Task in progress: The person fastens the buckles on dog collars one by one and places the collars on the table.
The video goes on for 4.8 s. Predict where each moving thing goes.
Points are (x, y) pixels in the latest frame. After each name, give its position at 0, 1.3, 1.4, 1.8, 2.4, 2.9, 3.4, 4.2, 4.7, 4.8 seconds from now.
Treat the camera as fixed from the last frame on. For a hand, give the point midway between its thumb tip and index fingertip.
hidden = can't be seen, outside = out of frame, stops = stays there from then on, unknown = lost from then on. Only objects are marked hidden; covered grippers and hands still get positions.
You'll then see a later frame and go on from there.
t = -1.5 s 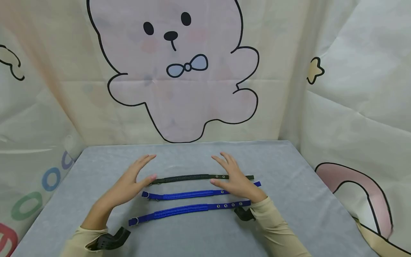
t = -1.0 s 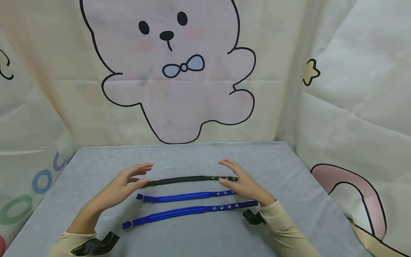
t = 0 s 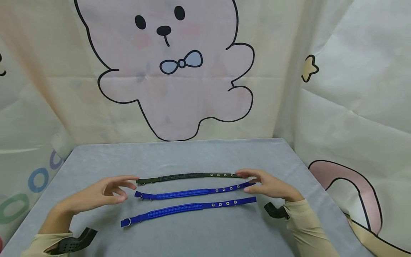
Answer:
blue dog collar: (187, 208) (187, 207) (187, 206) (188, 204) (190, 202) (190, 201) (192, 200) (193, 208) stops
left hand: (134, 189) (133, 217) (136, 212) (138, 210) (144, 200) (152, 188) (155, 181) (159, 171) stops
right hand: (243, 183) (250, 194) (250, 192) (246, 189) (242, 182) (232, 172) (228, 172) (219, 182) stops

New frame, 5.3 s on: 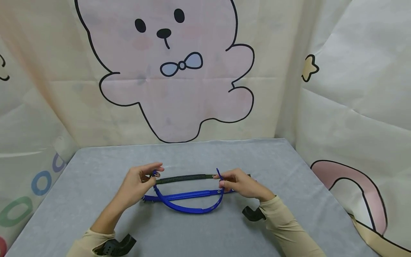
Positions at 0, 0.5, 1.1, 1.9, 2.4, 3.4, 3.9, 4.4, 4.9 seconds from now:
left hand: (161, 172) (155, 167) (160, 168) (170, 176) (175, 179) (179, 181) (185, 185) stops
right hand: (220, 184) (217, 187) (217, 183) (212, 185) (210, 182) (206, 187) (203, 191) stops

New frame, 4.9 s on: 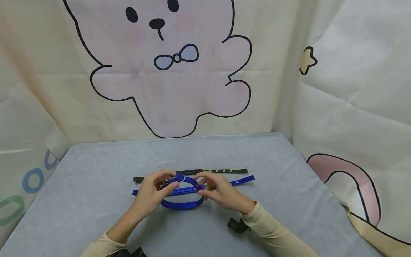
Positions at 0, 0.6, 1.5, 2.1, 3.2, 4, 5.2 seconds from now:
blue dog collar: (184, 206) (184, 202) (188, 202) (178, 213) stops
left hand: (181, 181) (186, 186) (191, 194) (191, 194) (189, 194) (188, 187) (188, 186)

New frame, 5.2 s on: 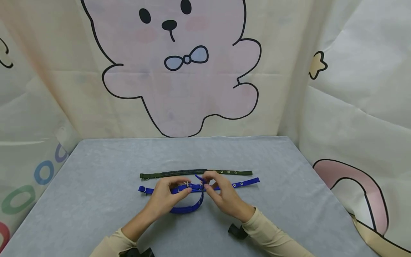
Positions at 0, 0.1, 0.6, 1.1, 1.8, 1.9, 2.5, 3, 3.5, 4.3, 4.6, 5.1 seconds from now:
right hand: (205, 183) (205, 184) (202, 182) (201, 185) (200, 183) (201, 184) (201, 188) (199, 186) (197, 193) stops

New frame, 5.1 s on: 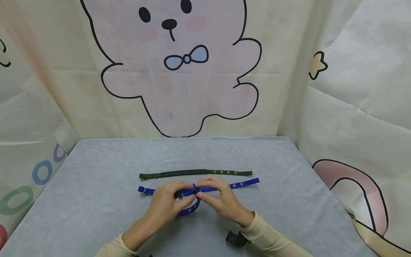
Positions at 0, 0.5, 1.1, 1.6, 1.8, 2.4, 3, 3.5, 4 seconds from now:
right hand: (198, 192) (197, 192) (203, 185) (209, 177) (211, 176) (211, 176) (208, 178) (202, 182) (201, 183)

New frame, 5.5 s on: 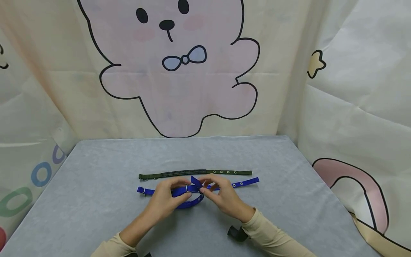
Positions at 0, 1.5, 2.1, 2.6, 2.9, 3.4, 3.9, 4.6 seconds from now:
blue dog collar: (186, 205) (184, 215) (183, 210) (184, 210) (184, 211) (186, 211) (194, 207) (195, 208)
left hand: (195, 190) (195, 188) (195, 188) (195, 185) (194, 182) (190, 177) stops
right hand: (200, 187) (200, 186) (201, 186) (197, 188) (197, 187) (199, 183) (206, 175) (208, 173)

